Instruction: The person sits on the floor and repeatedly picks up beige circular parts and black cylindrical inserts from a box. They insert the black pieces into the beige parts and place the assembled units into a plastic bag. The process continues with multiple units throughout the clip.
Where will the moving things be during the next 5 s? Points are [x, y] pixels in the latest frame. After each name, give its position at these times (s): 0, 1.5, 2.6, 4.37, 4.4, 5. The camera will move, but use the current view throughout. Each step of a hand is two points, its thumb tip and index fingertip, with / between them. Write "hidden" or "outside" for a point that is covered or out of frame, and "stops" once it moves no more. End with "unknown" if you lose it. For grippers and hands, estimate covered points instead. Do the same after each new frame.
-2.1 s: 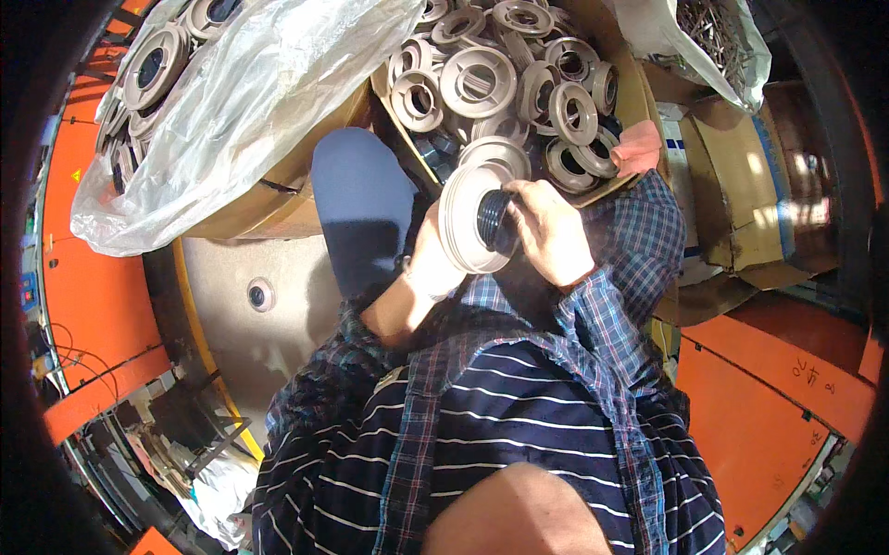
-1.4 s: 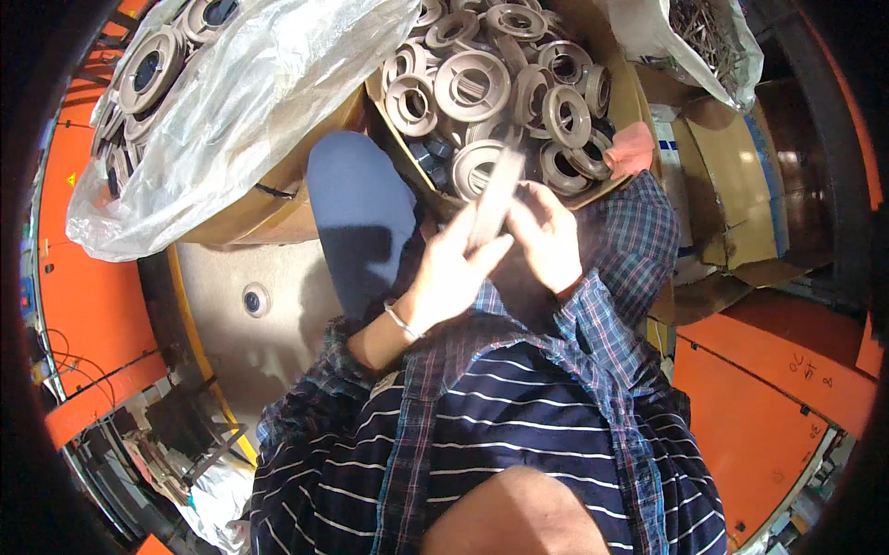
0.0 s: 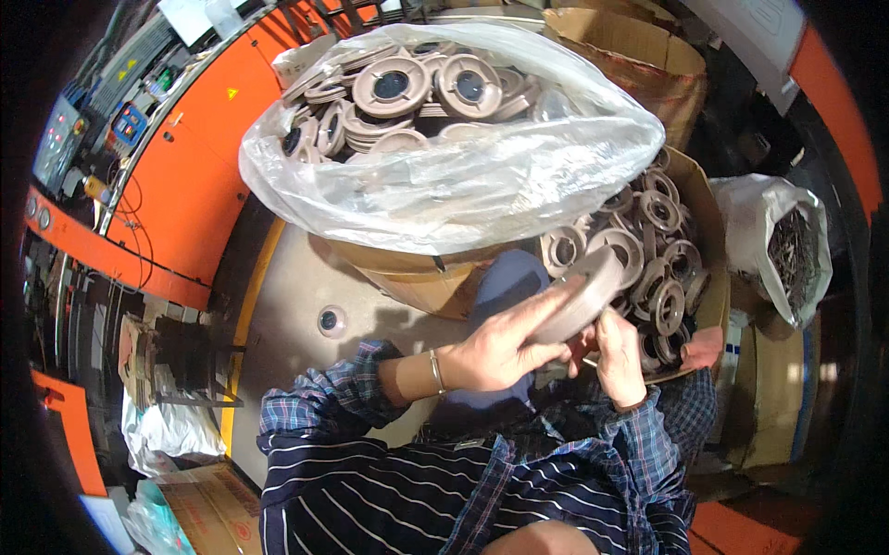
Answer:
large clear plastic bag: [447, 153] [418, 145] [434, 150] [437, 174] stops
beige plastic ring: [578, 297] [446, 136] [446, 136] hidden hidden hidden
beige ring with black insert: hidden [426, 100] [463, 73] [511, 259] [465, 220] hidden
left hand: [556, 353]/[567, 284] [195, 81]/[190, 86] [446, 76]/[428, 64] [511, 319]/[530, 281] [501, 278]/[510, 226] [599, 313]/[601, 296]
right hand: [596, 318]/[574, 327] [598, 0]/[603, 6] outside [587, 342]/[553, 361] [581, 347]/[554, 364] [630, 326]/[617, 333]

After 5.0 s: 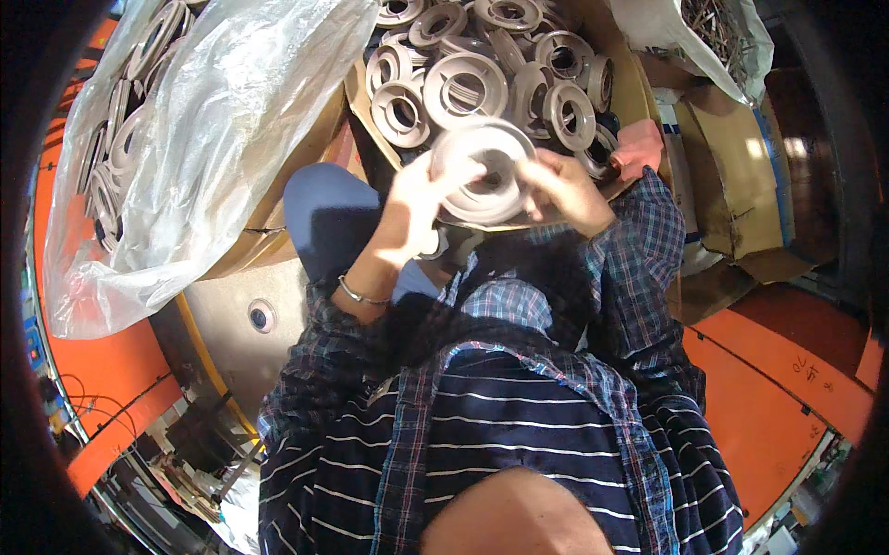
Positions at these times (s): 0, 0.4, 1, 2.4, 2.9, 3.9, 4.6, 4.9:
beige plastic ring: [482, 171] [399, 183] [415, 221] [496, 223] [503, 226] hidden hidden hidden
black threaded insert: hidden hidden [524, 164] hidden [501, 218] hidden hidden hidden
beige plastic ring: [465, 90] [465, 90] [465, 90] [465, 90] [465, 90] [465, 90] [404, 199] [437, 209]
left hand: [471, 176]/[468, 148] [385, 194]/[391, 178] [403, 228]/[408, 206] [501, 275]/[481, 222] [506, 280]/[498, 227] [393, 184]/[382, 126] [397, 218]/[404, 187] [428, 218]/[431, 192]
right hand: [525, 168]/[515, 179] [531, 203]/[529, 195] [526, 176]/[535, 158] [519, 206]/[493, 204] [532, 199]/[491, 226] [492, 201]/[496, 181] [492, 215]/[510, 192] [498, 222]/[513, 162]

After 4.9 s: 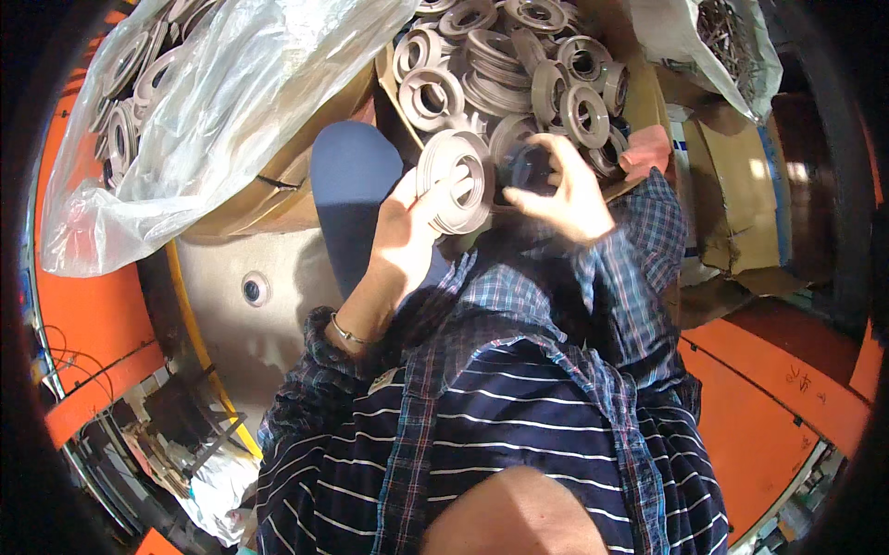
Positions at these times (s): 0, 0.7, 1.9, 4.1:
beige plastic ring: [454, 182] [500, 191] [486, 245] hidden
black threaded insert: [531, 172] [520, 212] [510, 244] hidden
beige plastic ring: hidden hidden [492, 179] [501, 146]
left hand: [448, 182]/[452, 161] [495, 243]/[487, 192] [471, 223]/[493, 212] [259, 143]/[276, 94]
right hand: [512, 198]/[532, 144] [510, 194]/[500, 187] [518, 271]/[504, 214] [492, 164]/[500, 156]

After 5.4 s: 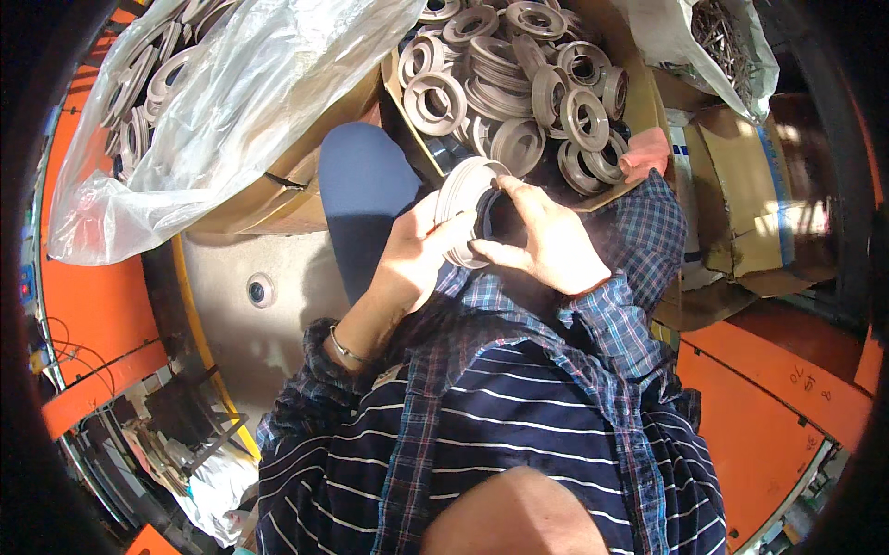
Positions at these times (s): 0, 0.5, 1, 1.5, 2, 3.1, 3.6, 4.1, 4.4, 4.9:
beige plastic ring: [469, 211] [472, 187] [439, 137] hidden hidden hidden hidden hidden hidden hidden
black threaded insert: [497, 218] [495, 192] hidden hidden hidden hidden hidden hidden hidden hidden
beige plastic ring: [517, 147] [517, 147] [517, 147] [508, 146] [419, 196] [494, 189] [501, 221] hidden hidden hidden
black threaded insert: hidden hidden hidden hidden hidden [513, 197] [497, 216] hidden hidden hidden
beige plastic ring: hidden hidden hidden hidden [502, 138] [502, 138] [502, 138] [511, 148] [520, 154] [425, 171]
left hand: [465, 215]/[474, 188] [479, 219]/[472, 184] [402, 217]/[388, 154] [436, 164]/[412, 118] [416, 204]/[417, 188] [486, 224]/[476, 181] [481, 280]/[496, 227] unknown
right hand: [483, 248]/[504, 177] [495, 215]/[511, 177] [518, 160]/[501, 181] [490, 179]/[494, 174] [472, 174]/[473, 172] [511, 174]/[504, 201] [521, 189]/[483, 202] [491, 185]/[508, 165] [541, 143]/[520, 154] [482, 196]/[494, 180]

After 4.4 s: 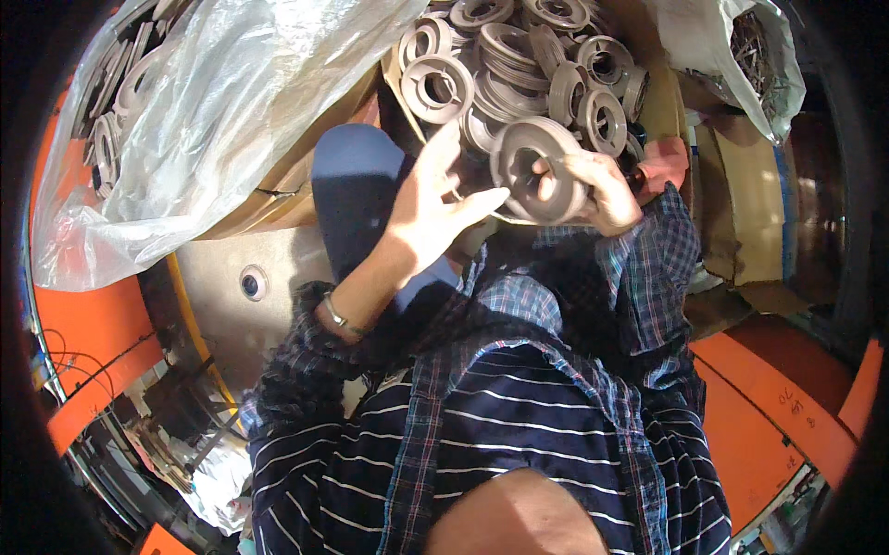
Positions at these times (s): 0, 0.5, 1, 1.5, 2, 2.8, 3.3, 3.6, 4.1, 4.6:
beige plastic ring: [539, 169] [434, 191] [491, 220] [521, 216] [492, 220] [525, 232] [514, 241] hidden hidden hidden
beige plastic ring: hidden hidden hidden hidden hidden hidden hidden hidden [541, 164] [453, 210]
left hand: [496, 189]/[474, 130] [412, 192]/[418, 169] [480, 214]/[489, 186] [527, 265]/[511, 202] [493, 231]/[490, 197] [514, 281]/[526, 229] [493, 300]/[513, 250] [127, 167]/[69, 144] [470, 209]/[467, 177] [450, 225]/[452, 199]
right hand: [561, 154]/[536, 163] [487, 194]/[500, 176] [518, 217]/[520, 172] [540, 199]/[520, 190] [504, 248]/[524, 183] [560, 194]/[498, 212] [545, 204]/[491, 208] [490, 169]/[504, 167] [519, 187]/[531, 184] [468, 165]/[476, 158]

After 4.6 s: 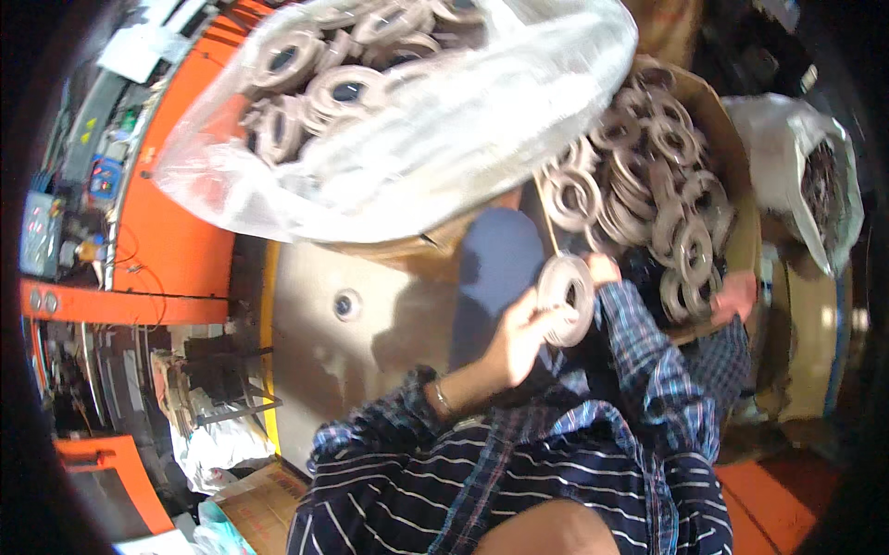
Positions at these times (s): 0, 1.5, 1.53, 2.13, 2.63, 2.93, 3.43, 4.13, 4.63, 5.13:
beige plastic ring: [565, 300] [597, 293] [594, 294] [598, 302] [595, 301] [610, 325] [312, 36] hidden hidden hidden
beige plastic ring: hidden hidden hidden [612, 243] [612, 243] [612, 243] [604, 237] [592, 291] [549, 286] [586, 295]
black threaded insert: hidden hidden hidden hidden hidden hidden hidden hidden [611, 268] [605, 298]
left hand: [561, 311]/[566, 291] [590, 331]/[591, 289] [588, 325]/[591, 287] [592, 330]/[593, 299] [588, 333]/[588, 296] [590, 369]/[612, 335] [347, 52]/[283, 29] [571, 303]/[572, 277] [543, 296]/[547, 276] [585, 337]/[578, 296]
right hand: [575, 268]/[582, 264] [601, 313]/[606, 309] [598, 316]/[617, 299] [598, 321]/[626, 290] [592, 327]/[619, 291] [634, 306]/[590, 307] [588, 260]/[608, 240] [634, 254]/[615, 261] [602, 288]/[610, 276] [598, 316]/[613, 280]

